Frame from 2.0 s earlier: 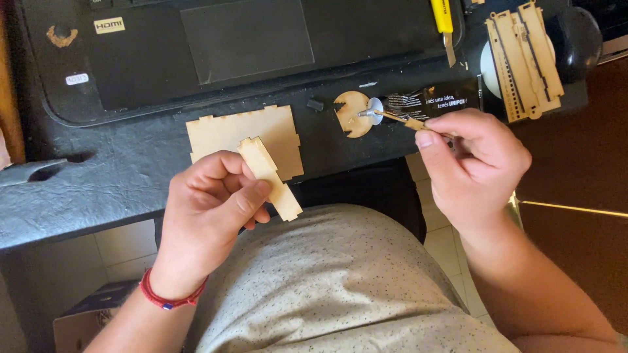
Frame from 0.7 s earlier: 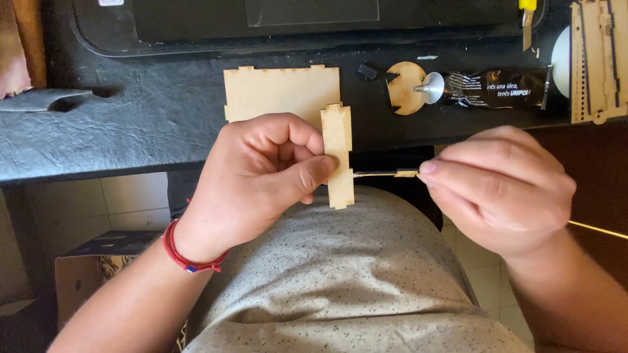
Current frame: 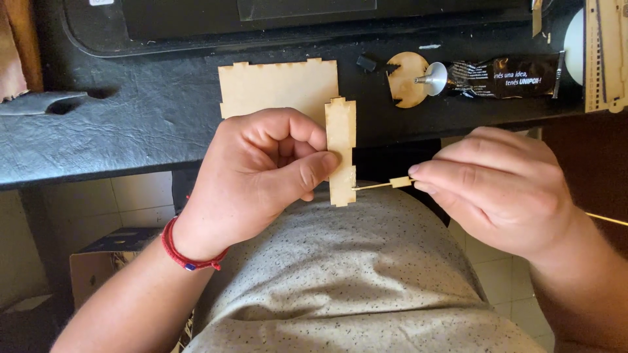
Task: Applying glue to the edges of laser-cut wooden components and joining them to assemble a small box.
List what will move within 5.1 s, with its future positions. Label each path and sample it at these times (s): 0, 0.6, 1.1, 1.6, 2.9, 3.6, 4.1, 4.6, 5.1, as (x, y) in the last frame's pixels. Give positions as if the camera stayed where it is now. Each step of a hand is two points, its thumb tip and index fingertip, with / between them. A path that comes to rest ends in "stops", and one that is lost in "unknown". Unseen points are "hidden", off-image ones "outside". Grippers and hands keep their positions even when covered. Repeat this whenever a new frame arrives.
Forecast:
short notched wooden side panel: (341, 151) (347, 153) (349, 151) (352, 153) (358, 161) (357, 162) (357, 161) (348, 146) (346, 139)
thin wooden glue applicator stick: (399, 182) (401, 172) (409, 192) (402, 180) (416, 177) (408, 180) (403, 192) (412, 200) (402, 192)
left hand: (337, 161)/(326, 158) (341, 164)/(331, 163) (343, 161)/(332, 159) (345, 164)/(336, 162) (352, 171)/(340, 169) (351, 171)/(341, 171) (352, 172)/(340, 170) (344, 154)/(336, 153) (342, 149)/(328, 149)
right hand: (410, 176)/(416, 170) (419, 166)/(420, 158) (421, 185)/(425, 176) (416, 171)/(421, 166) (425, 170)/(436, 168) (420, 177)/(424, 173) (414, 189)/(420, 181) (427, 198)/(426, 204) (410, 194)/(419, 192)

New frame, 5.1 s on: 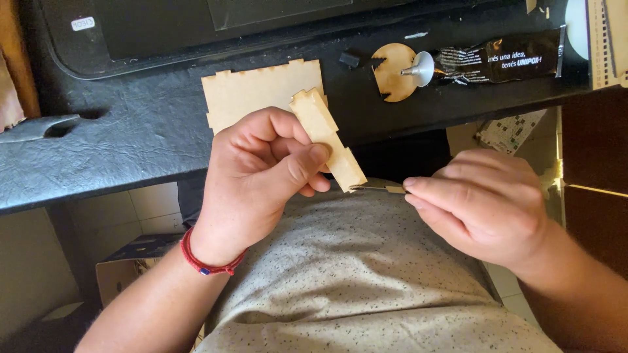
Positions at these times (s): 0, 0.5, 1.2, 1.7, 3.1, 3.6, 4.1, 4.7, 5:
short notched wooden side panel: (329, 140) (324, 136) (322, 137) (320, 134) (212, 134) (199, 127) (197, 120) stops
thin wooden glue applicator stick: (394, 189) (398, 190) (393, 193) (388, 197) (427, 98) stops
left hand: (325, 150)/(310, 152) (321, 147)/(304, 152) (319, 149)/(302, 154) (315, 147)/(297, 153) (201, 137)/(198, 144) (181, 128)/(189, 136) (174, 120)/(186, 132) (184, 121)/(190, 137) (186, 122)/(191, 132)
right hand: (404, 190)/(412, 188) (407, 193)/(412, 188) (409, 200)/(403, 201) (402, 200)/(393, 219) (440, 100)/(445, 98) (449, 141)/(464, 134) (266, 191)/(247, 139) (278, 153)/(247, 141) (274, 157)/(248, 143)

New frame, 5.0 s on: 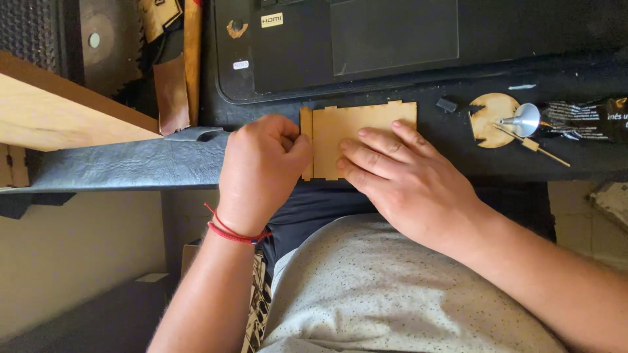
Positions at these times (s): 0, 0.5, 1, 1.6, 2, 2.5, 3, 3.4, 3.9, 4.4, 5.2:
left hand: (295, 142)/(297, 150) (300, 140)/(291, 159) (300, 138)/(297, 153) (302, 137)/(296, 153) (305, 139)/(301, 157) (307, 146)/(309, 150) (285, 144)/(288, 134) (278, 143)/(281, 131) (281, 147)/(283, 134) (281, 147)/(281, 134) (264, 159)/(268, 151)
right hand: (362, 181)/(342, 166) (367, 181)/(342, 167) (367, 183)/(339, 166) (364, 181)/(339, 165) (360, 179)/(342, 163) (378, 207)/(368, 190) outside outside outside outside outside

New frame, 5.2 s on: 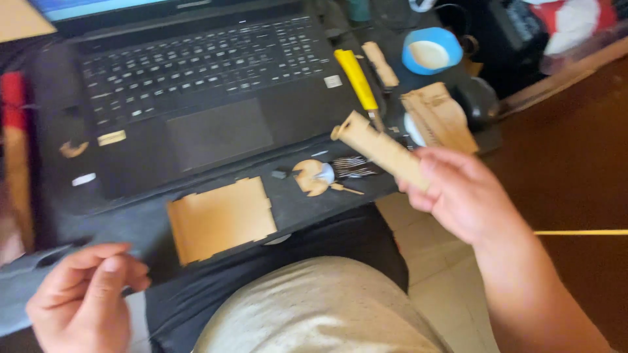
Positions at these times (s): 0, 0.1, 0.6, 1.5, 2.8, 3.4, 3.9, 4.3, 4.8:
long wooden side panel with ring and slot: (385, 152) (346, 193) (258, 288) (224, 312) (245, 234) (248, 228) stops
left hand: (120, 257)/(123, 248) (141, 274)/(148, 263) (214, 303)/(225, 321) (177, 329)/(193, 341) (218, 259)/(238, 273) (227, 299)/(225, 291) (245, 290)/(238, 281) (269, 275)/(270, 265) (238, 247)/(256, 224)
right hand: (423, 166)/(407, 162) (386, 200)/(372, 204) (298, 267)/(296, 274) (238, 238)/(230, 236) (258, 236)/(244, 237) (353, 192)/(353, 184) (353, 189)/(348, 187) (346, 192)/(348, 189) (345, 196)/(345, 194)

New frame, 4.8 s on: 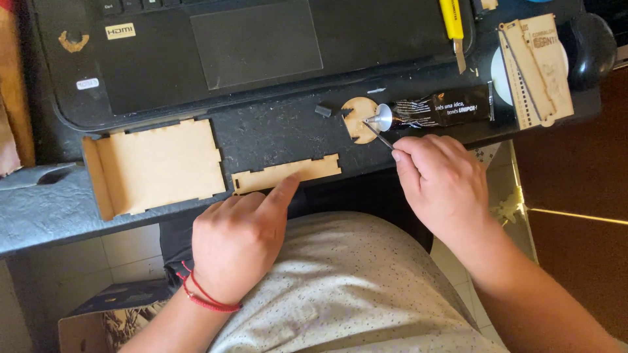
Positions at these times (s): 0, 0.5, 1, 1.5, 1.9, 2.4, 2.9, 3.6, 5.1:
thin wooden glue applicator stick: (386, 141) (381, 144) (379, 145) (383, 144) (379, 147) (394, 144) (406, 137) (361, 186) (369, 173)
long wooden side panel with ring and slot: (286, 175) (293, 182) (261, 220) (267, 232) (259, 232) (260, 230) (272, 229) (289, 231) (296, 234)
left hand: (270, 194)/(293, 171) (275, 201)/(294, 171) (272, 232)/(273, 233) (274, 249)/(241, 219) (260, 238)/(265, 237) (259, 234)/(265, 240) (269, 231)/(274, 241) (284, 224)/(283, 249) (292, 225)/(280, 256)
right hand: (400, 151)/(400, 149) (394, 156)/(396, 152) (395, 151)/(394, 155) (392, 155)/(399, 157) (392, 155)/(388, 161) (405, 154)/(403, 161) (413, 147)/(418, 147) (367, 191)/(374, 184) (380, 182)/(381, 179)

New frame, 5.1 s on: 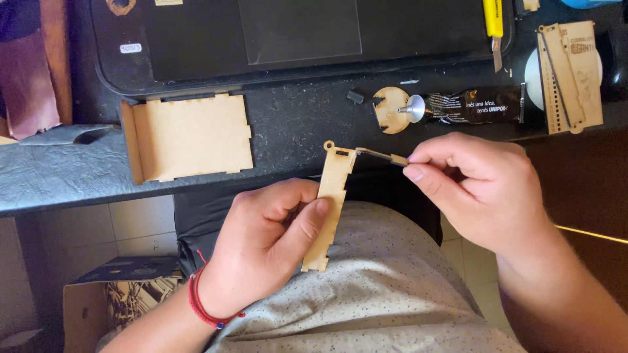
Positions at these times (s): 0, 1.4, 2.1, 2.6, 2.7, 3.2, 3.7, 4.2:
thin wooden glue applicator stick: (398, 160) (399, 177) (410, 188) (398, 184) (401, 180) (404, 163) (471, 116) (402, 179)
right hand: (409, 169)/(411, 167) (412, 179)/(414, 204) (425, 197)/(420, 222) (401, 197)/(410, 194) (401, 191)/(419, 191) (400, 168)/(429, 172) (457, 115)/(487, 141) (398, 174)/(425, 180)

